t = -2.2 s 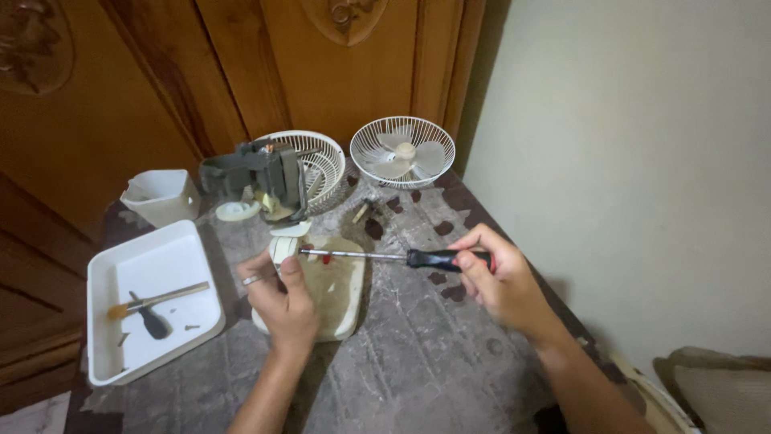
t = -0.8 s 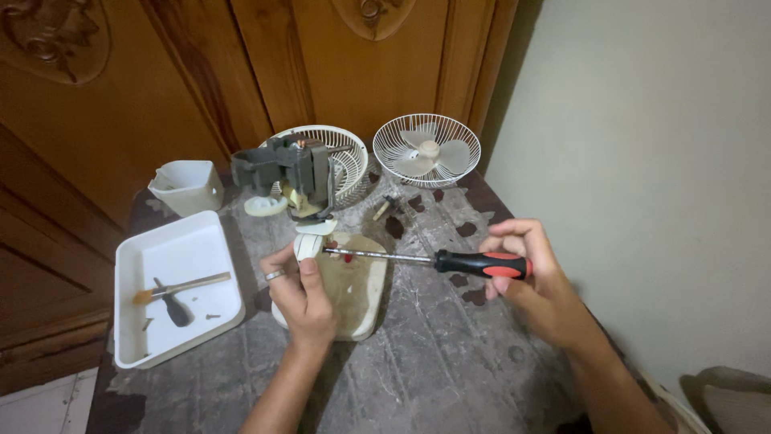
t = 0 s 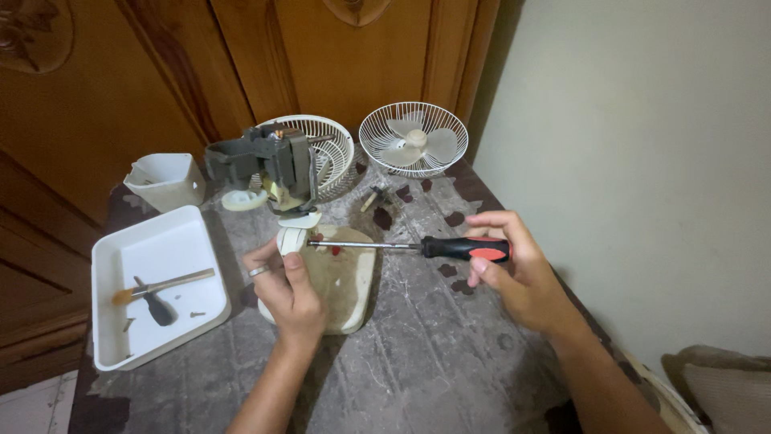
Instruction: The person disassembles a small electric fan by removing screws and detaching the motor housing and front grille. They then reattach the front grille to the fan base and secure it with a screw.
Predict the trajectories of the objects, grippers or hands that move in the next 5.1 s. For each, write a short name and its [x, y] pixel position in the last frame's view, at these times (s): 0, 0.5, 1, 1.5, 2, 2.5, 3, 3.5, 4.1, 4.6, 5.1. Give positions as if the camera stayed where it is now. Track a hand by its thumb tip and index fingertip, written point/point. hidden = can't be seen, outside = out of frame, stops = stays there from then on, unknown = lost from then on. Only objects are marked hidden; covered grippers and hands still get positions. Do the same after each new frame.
red and black screwdriver: [428, 247] [429, 252] [427, 254] [423, 260] [427, 252] [424, 251] [425, 250] [426, 254] [423, 257] [429, 260] [487, 186]
left hand: [293, 255]/[281, 241] [292, 256]/[279, 242] [292, 257]/[282, 243] [293, 257]/[282, 241] [292, 256]/[282, 241] [293, 258]/[282, 241] [293, 255]/[282, 240] [292, 256]/[281, 240] [291, 254]/[280, 238] [313, 255]/[287, 241] [298, 247]/[275, 236]
right hand: [477, 262]/[472, 226] [477, 262]/[470, 235] [479, 244]/[473, 244] [484, 247]/[473, 244] [477, 253]/[482, 239] [475, 254]/[482, 235] [476, 254]/[482, 236] [481, 244]/[474, 238] [481, 258]/[480, 235] [487, 253]/[478, 239] [530, 201]/[524, 195]

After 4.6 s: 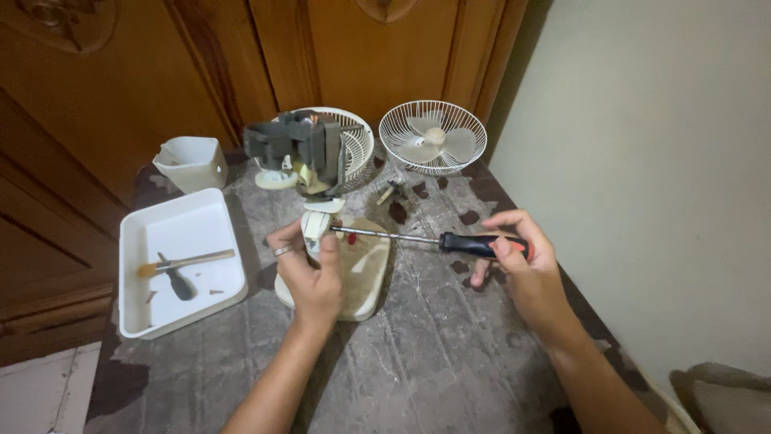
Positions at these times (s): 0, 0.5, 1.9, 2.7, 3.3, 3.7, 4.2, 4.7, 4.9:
red and black screwdriver: [446, 242] [503, 176] [428, 247] stops
fan base with exposed motor: [322, 212] [312, 211] [332, 236] [340, 218] [358, 218] stops
dark gearbox cover with white shaft: [393, 189] [393, 189] [393, 189] [410, 128] hidden hidden hidden hidden hidden
left hand: [332, 236]/[306, 223] [317, 229]/[295, 216] [285, 209]/[297, 200] [371, 200]/[286, 146] [341, 192]/[350, 133] [360, 198]/[348, 130] [366, 197]/[353, 130] [365, 195]/[352, 131] [366, 195]/[346, 124]
right hand: [499, 244]/[490, 231] [543, 197]/[537, 191] [417, 232]/[417, 213] [426, 162]/[428, 151] [446, 123]/[456, 104] [409, 148]/[414, 127] [416, 169]/[412, 152] [419, 149]/[420, 135] [431, 136]/[437, 128]

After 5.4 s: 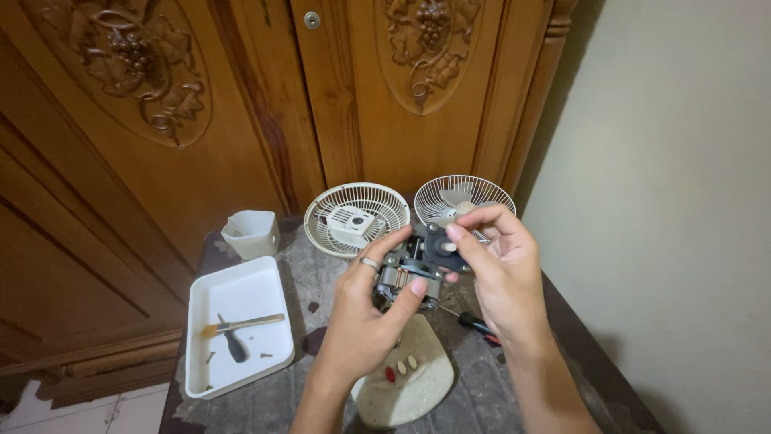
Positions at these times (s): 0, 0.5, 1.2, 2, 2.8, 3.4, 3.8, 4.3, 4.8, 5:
fan base with exposed motor: [407, 303] [410, 302] [421, 298] [413, 299] [417, 301] [413, 300] [413, 300] [423, 336] stops
dark gearbox cover with white shaft: [447, 247] [448, 243] [443, 240] [460, 235] [446, 246] [447, 246] [452, 239] [450, 289] [442, 312] [453, 316]
left hand: [421, 282]/[407, 229] [423, 284]/[412, 225] [421, 291]/[424, 236] [422, 293]/[399, 222] [425, 292]/[405, 225] [424, 291]/[412, 233] [425, 287]/[409, 226] [434, 296]/[438, 256] [430, 296]/[437, 251] [427, 305]/[436, 290]
right hand: [457, 228]/[461, 225] [456, 218]/[469, 214] [462, 224]/[457, 221] [473, 259]/[466, 226] [454, 270]/[455, 235] [454, 272]/[453, 240] [465, 263]/[461, 231] [475, 281]/[458, 264] [449, 272]/[454, 258] [456, 267]/[461, 261]

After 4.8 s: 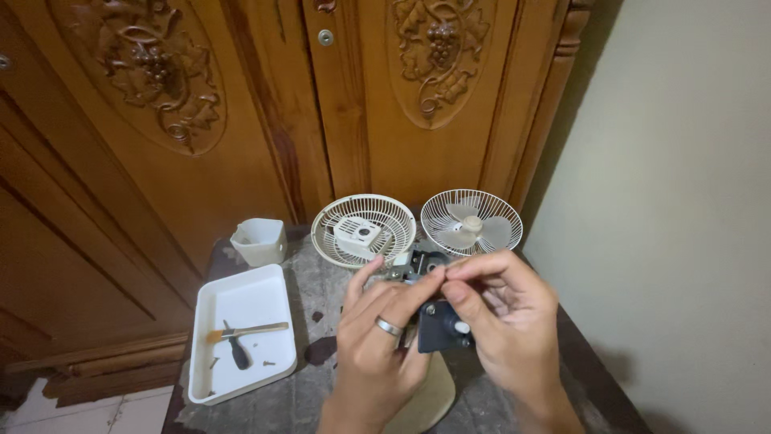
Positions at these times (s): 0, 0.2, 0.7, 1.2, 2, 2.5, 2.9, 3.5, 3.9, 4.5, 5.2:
fan base with exposed motor: [424, 362] [424, 362] [424, 362] [424, 362] [418, 317] [417, 316] [420, 316] [421, 320] [427, 331] [443, 345] [440, 337]
dark gearbox cover with white shaft: [443, 327] [454, 331] [423, 314] [432, 269] [447, 254] [445, 264] [440, 266] [434, 270] [435, 268] stops
left hand: [432, 310]/[440, 266] [429, 319]/[437, 304] [415, 300]/[403, 298] [415, 276]/[410, 235] [422, 290]/[419, 233] [423, 289]/[416, 224] [420, 273]/[422, 237] [419, 273]/[421, 242] [424, 269]/[418, 243] [433, 259]/[424, 244] [425, 247]/[421, 247]
right hand: [452, 287]/[457, 273] [459, 281]/[464, 275] [455, 308]/[443, 291] [453, 293]/[455, 255] [460, 275]/[468, 248] [453, 283]/[468, 266] [456, 286]/[460, 264] [456, 279]/[449, 260] [457, 278]/[448, 260] [456, 265]/[445, 253] [453, 264]/[448, 252]

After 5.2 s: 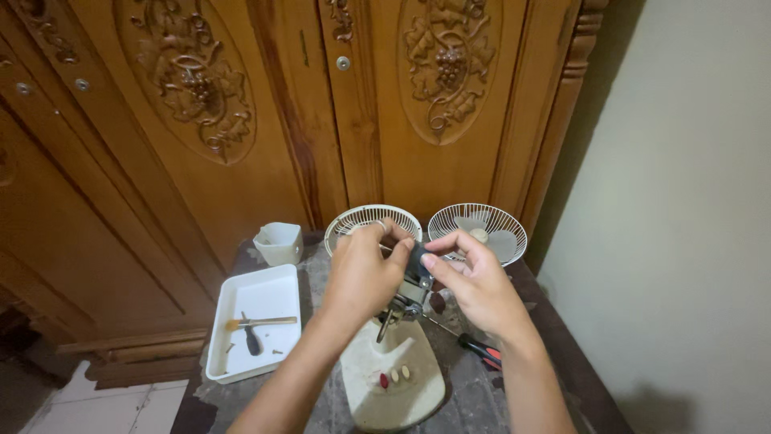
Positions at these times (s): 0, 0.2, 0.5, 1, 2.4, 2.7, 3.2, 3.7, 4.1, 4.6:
red and black screwdriver: [466, 341] [466, 341] [466, 341] [466, 341] [546, 248] [517, 255] [470, 291] [478, 222] [461, 236] [477, 245]
fan base with exposed motor: [402, 312] [408, 317] [409, 312] [419, 338] [425, 355] [422, 355] [419, 358] stops
dark gearbox cover with white shaft: [418, 259] [417, 258] [419, 262] [449, 281] [446, 267] [444, 266] stops
left hand: [405, 243]/[403, 244] [412, 255]/[405, 239] [440, 304]/[394, 240] [444, 317]/[441, 258] [453, 297]/[425, 247] [452, 298]/[424, 248] [452, 297]/[422, 246] [450, 297]/[422, 248] [444, 291]/[420, 249] [444, 293]/[421, 250]
right hand: [429, 259]/[427, 250] [427, 258]/[425, 250] [435, 259]/[434, 251] [487, 297]/[473, 280] [617, 242]/[651, 175] [546, 248]/[586, 166] [439, 336]/[466, 268] [445, 210]/[495, 177] [479, 212]/[439, 143] [468, 198]/[500, 164]

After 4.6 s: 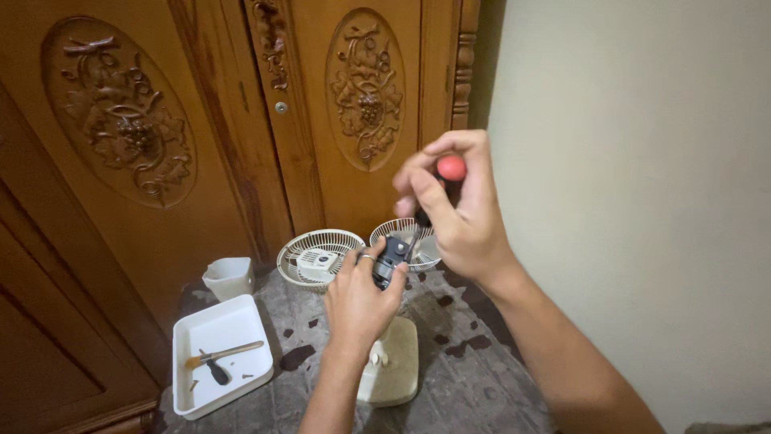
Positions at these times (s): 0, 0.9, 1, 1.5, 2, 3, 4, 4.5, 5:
red and black screwdriver: [425, 215] [405, 194] [403, 193] [403, 201] [405, 200] [422, 178] [377, 170] [393, 171] [394, 162]
right hand: [419, 177]/[434, 155] [463, 157]/[417, 154] [430, 157]/[407, 156] [409, 162]/[409, 162] [407, 181]/[407, 157] [447, 126]/[467, 120] [395, 120]/[380, 100] [384, 123]/[410, 102] [384, 112]/[377, 110]

